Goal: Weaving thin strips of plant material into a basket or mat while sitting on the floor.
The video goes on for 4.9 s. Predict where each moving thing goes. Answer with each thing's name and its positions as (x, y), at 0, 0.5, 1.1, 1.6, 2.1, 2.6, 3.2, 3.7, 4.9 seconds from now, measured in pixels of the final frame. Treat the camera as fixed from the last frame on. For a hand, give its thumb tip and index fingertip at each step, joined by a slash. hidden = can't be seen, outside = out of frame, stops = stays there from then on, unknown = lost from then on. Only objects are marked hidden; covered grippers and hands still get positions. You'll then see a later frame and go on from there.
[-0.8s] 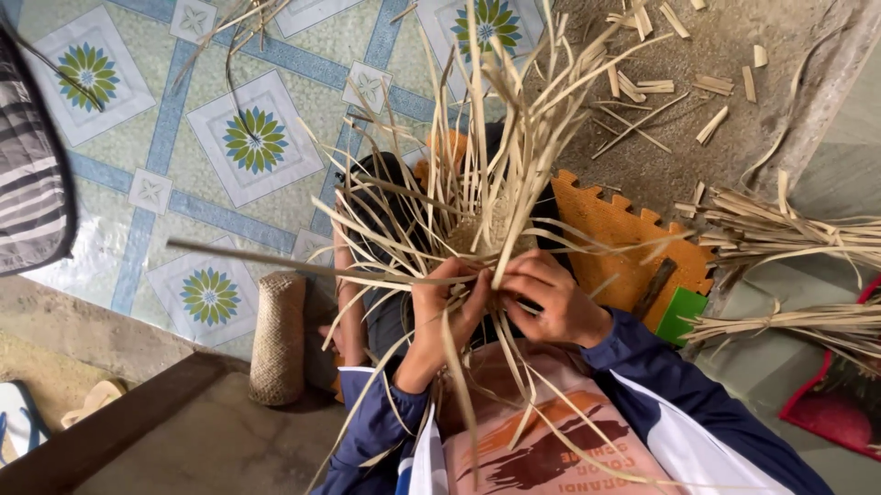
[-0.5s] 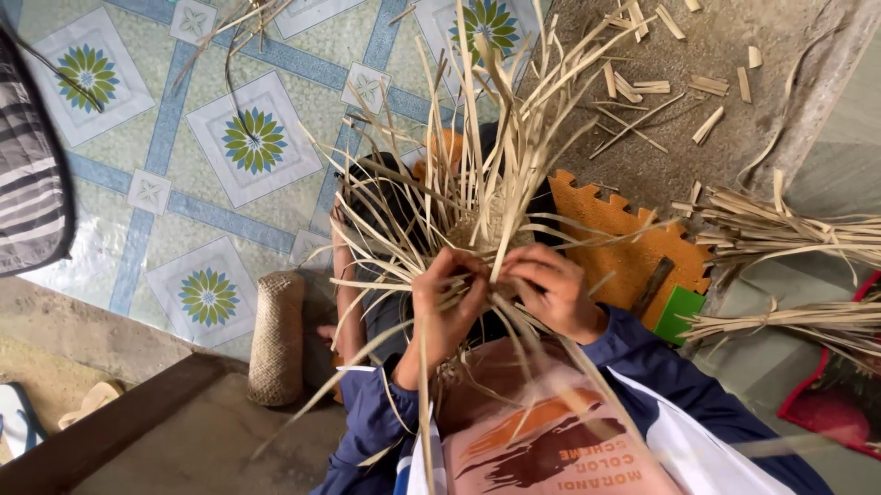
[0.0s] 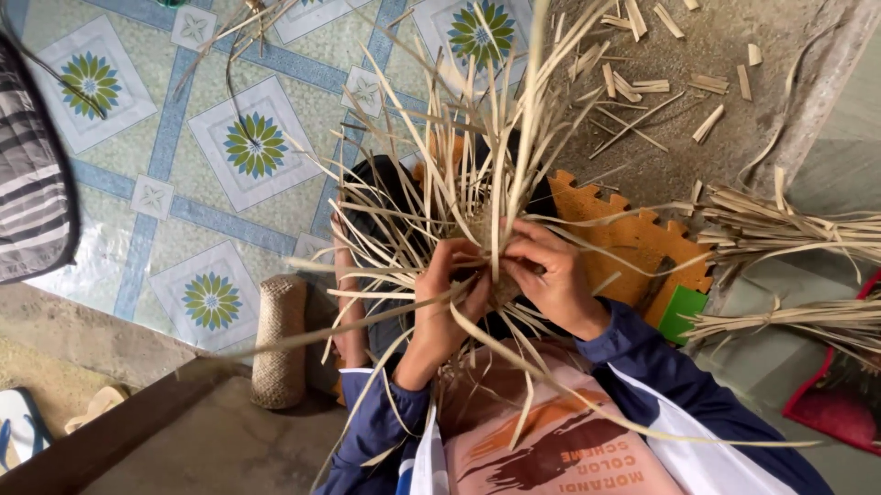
partly woven straw basket: (479, 234) (484, 238) (502, 241) (473, 230) (469, 235) (468, 222) (464, 227) stops
left hand: (488, 268)/(475, 249) (492, 271)/(470, 257) (508, 258)/(482, 224) (480, 271)/(467, 243) (481, 270)/(456, 215) (484, 255)/(468, 255) (478, 250)/(456, 242) (474, 252)/(455, 247) (483, 265)/(452, 247)
right hand: (500, 256)/(495, 257) (510, 285)/(505, 281) (492, 342)/(469, 338) (504, 261)/(496, 257) (507, 278)/(534, 290) (508, 241)/(496, 241) (484, 240)/(481, 237) (483, 241)/(488, 241) (485, 252)/(486, 254)

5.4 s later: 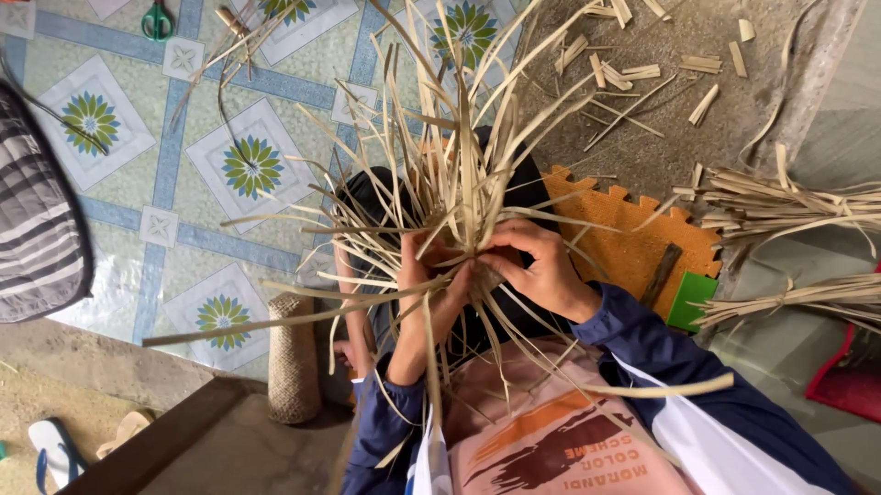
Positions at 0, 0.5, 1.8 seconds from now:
right hand: (481, 252)/(481, 246) (484, 270)/(485, 276) (494, 266)/(495, 258)

